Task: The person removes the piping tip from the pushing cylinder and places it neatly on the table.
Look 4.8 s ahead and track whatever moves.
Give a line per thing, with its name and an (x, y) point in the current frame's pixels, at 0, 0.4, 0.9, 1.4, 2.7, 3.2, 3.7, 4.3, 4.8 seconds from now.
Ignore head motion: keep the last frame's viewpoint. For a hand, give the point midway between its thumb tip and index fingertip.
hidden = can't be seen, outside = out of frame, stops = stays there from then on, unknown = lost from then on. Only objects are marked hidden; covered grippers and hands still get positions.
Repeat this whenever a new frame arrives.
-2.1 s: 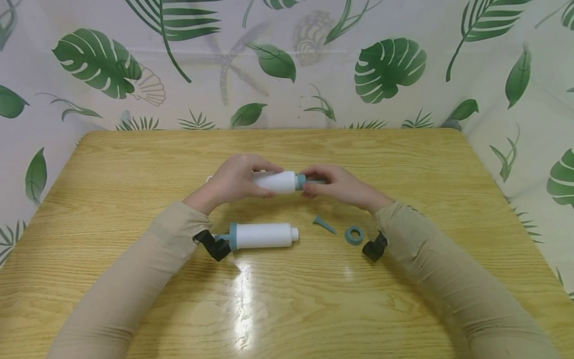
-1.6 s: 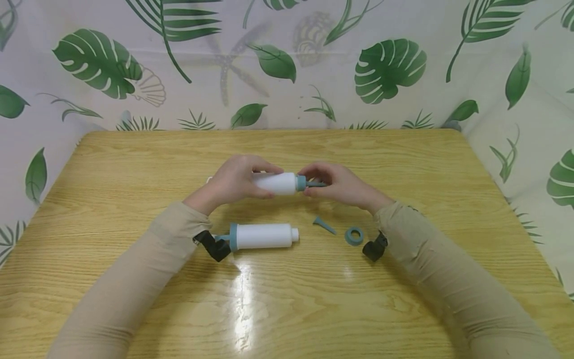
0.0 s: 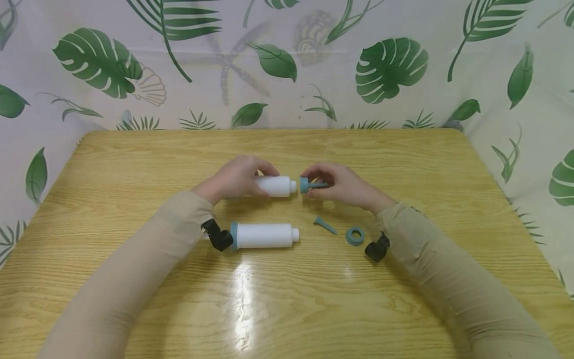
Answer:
teal piping tip: (317, 185) (318, 186) (318, 187) (317, 185) (311, 183) (309, 183) (306, 184) (295, 184) (298, 184)
left hand: (284, 186) (285, 189) (284, 186) (288, 181) (306, 184) stops

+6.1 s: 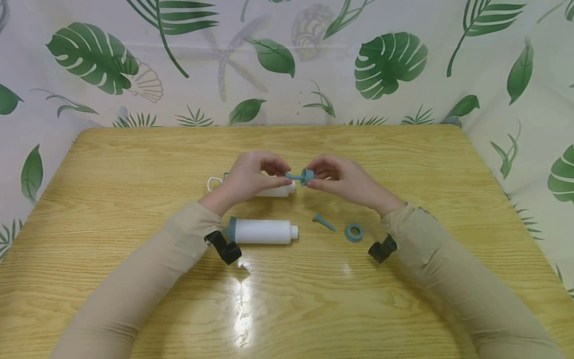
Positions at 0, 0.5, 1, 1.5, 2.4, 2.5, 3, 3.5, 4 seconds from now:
teal piping tip: (295, 177) (299, 174) (303, 173) (311, 173) (320, 185) (320, 188) stops
teal screw ring: (307, 177) (316, 177) (327, 177) (337, 179) (347, 188) (347, 190) (347, 193) stops
left hand: (299, 178) (300, 176) (303, 175) (312, 175) (322, 184) (322, 186) stops
right hand: (314, 178) (322, 177) (331, 177) (341, 179) (350, 188) (350, 189) (349, 193) stops

